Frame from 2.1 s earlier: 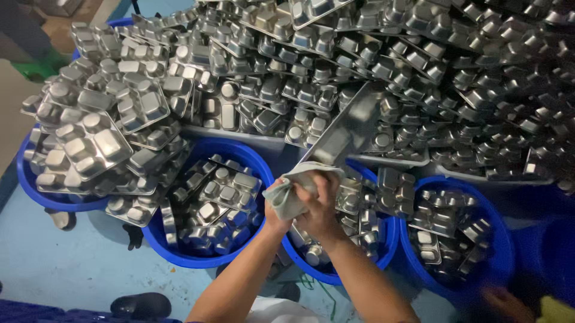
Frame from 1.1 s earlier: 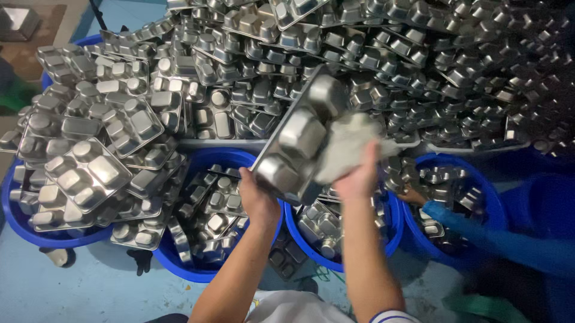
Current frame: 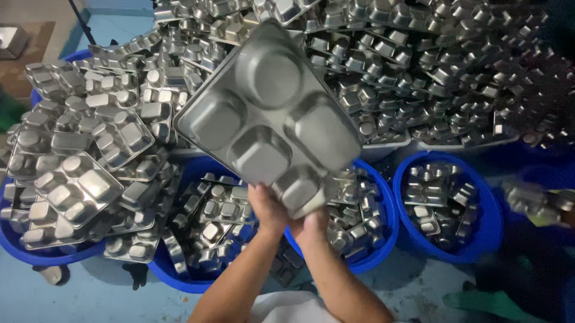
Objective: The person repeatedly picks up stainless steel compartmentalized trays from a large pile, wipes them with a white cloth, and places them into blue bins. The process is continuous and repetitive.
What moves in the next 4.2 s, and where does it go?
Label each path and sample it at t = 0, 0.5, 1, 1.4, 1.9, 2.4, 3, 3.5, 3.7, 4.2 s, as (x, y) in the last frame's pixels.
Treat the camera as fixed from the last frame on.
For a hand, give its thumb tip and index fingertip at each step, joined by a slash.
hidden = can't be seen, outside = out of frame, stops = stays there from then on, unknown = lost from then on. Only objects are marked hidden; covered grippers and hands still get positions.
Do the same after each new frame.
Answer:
white cloth: (314, 203) (388, 159) (368, 169) (287, 176) (282, 207) (298, 215) (304, 182) (304, 203) (328, 165) (349, 148)
steel compartment tray: (268, 121) (303, 162) (305, 155) (298, 137) (285, 138) (264, 126) (289, 155) (262, 141) (270, 149) (273, 174)
left hand: (262, 181)/(267, 168) (212, 157)/(234, 155) (231, 171)/(251, 161) (247, 171)/(264, 160) (236, 169)/(255, 157) (193, 175)/(218, 152) (244, 170)/(259, 168) (191, 177)/(216, 157) (191, 184)/(219, 163) (183, 199)/(216, 186)
right hand: (319, 187)/(304, 179) (378, 161)/(368, 154) (380, 214)/(359, 165) (270, 201)/(300, 164) (282, 224)/(279, 194) (298, 205)/(303, 189) (283, 187)/(298, 162) (310, 201)/(307, 193) (324, 170)/(331, 160) (360, 139)/(338, 138)

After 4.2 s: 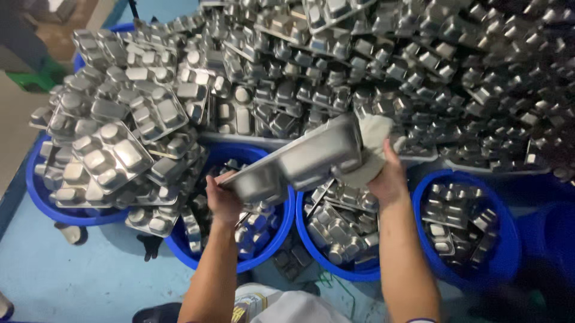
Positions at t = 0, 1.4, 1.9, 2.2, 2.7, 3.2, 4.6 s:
white cloth: (374, 146) (380, 172) (367, 201) (394, 156) (321, 169) (305, 206) (320, 169)
steel compartment tray: (295, 161) (324, 203) (290, 145) (297, 146) (302, 150) (333, 149) (347, 153)
left hand: (204, 175)/(236, 167) (280, 190)/(279, 157) (252, 177)/(246, 148) (259, 181)/(251, 139) (262, 177)/(254, 134) (293, 179)/(289, 133) (310, 175)/(306, 146)
right hand: (387, 139)/(363, 134) (387, 187)/(388, 171) (376, 213)/(372, 198) (372, 184)/(384, 162) (314, 179)/(316, 166) (296, 197)/(298, 188) (299, 187)/(306, 169)

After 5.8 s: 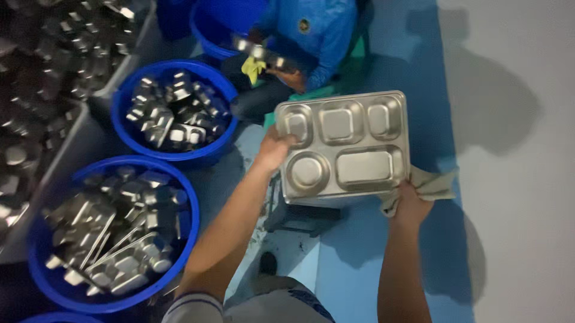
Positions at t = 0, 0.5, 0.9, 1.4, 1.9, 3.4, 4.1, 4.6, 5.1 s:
white cloth: (424, 188) (404, 159) (224, 221) (186, 321) outside outside outside outside outside
steel compartment tray: (343, 146) (352, 151) (361, 165) hidden hidden hidden hidden hidden hidden
left hand: (294, 137)/(288, 124) (313, 142)/(297, 123) (193, 236)/(188, 222) outside outside outside outside outside outside
right hand: (399, 181)/(413, 169) (396, 173)/(406, 161) (244, 209)/(235, 206) (185, 315)/(182, 316) outside outside outside outside outside

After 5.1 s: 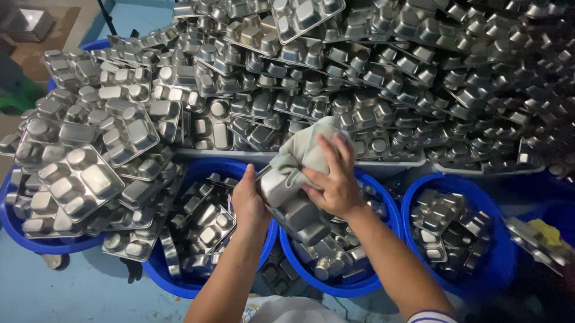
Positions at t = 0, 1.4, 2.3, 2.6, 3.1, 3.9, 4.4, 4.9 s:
white cloth: (304, 157) (377, 133) (412, 152) (327, 200) (391, 139) (325, 158) (323, 167) (310, 214)
steel compartment tray: (301, 197) (313, 155) (313, 151) (312, 123) (312, 168) (318, 180) (329, 182) (335, 174)
left hand: (248, 167)/(265, 167) (241, 178)/(260, 165) (224, 153)/(242, 145) (216, 157)/(235, 141) (230, 181)/(243, 132) (284, 188)/(282, 146) (294, 187)/(291, 149) (295, 178)/(295, 146)
right hand: (304, 186)/(303, 171) (394, 137)/(379, 136) (411, 159)/(403, 148) (322, 198)/(319, 192) (385, 157)/(372, 146) (299, 199)/(314, 164) (305, 202)/(310, 171) (298, 245)/(299, 197)

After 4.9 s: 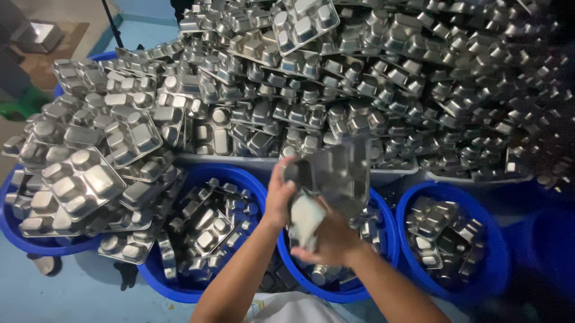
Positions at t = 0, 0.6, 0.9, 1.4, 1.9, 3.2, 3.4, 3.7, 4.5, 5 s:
white cloth: (306, 220) (379, 196) (339, 193) (337, 182) (294, 196) (318, 228) (403, 182) (387, 184) (307, 170) (303, 154)
steel compartment tray: (331, 184) (316, 181) (311, 185) (305, 194) (270, 180) (312, 141) (296, 153) (296, 159) (269, 151) (247, 167)
left hand: (293, 185)/(294, 156) (266, 195)/(275, 162) (268, 199)/(272, 163) (265, 227)/(268, 183) (217, 196)/(228, 165) (249, 175)/(265, 155) (229, 180)/(247, 157) (225, 176)/(244, 157) (255, 179)/(248, 151) (197, 183)/(227, 162)
right hand: (295, 250)/(297, 204) (339, 201)/(345, 194) (332, 196)/(342, 185) (339, 168)/(339, 160) (296, 205)/(296, 189) (322, 221)/(330, 205) (406, 189)/(415, 163) (383, 195)/(379, 160) (308, 188)/(320, 177) (297, 148)/(305, 138)

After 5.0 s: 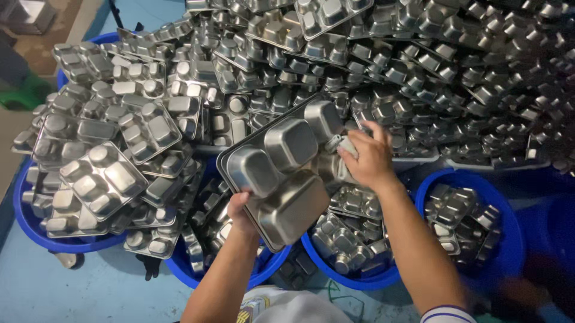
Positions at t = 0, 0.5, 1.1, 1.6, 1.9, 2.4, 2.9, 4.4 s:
white cloth: (344, 154) (319, 210) (434, 312) outside outside outside (401, 266) (274, 231)
steel compartment tray: (286, 170) (266, 139) (426, 213) outside outside outside outside hidden
left hand: (244, 195)/(269, 169) (220, 174)/(238, 146) (427, 306)/(459, 245) outside outside outside (373, 265)/(368, 244) (257, 218)/(257, 228)
right hand: (338, 149)/(345, 137) (326, 206)/(322, 196) (459, 293)/(470, 274) outside outside outside (426, 278)/(423, 257) (277, 244)/(276, 236)

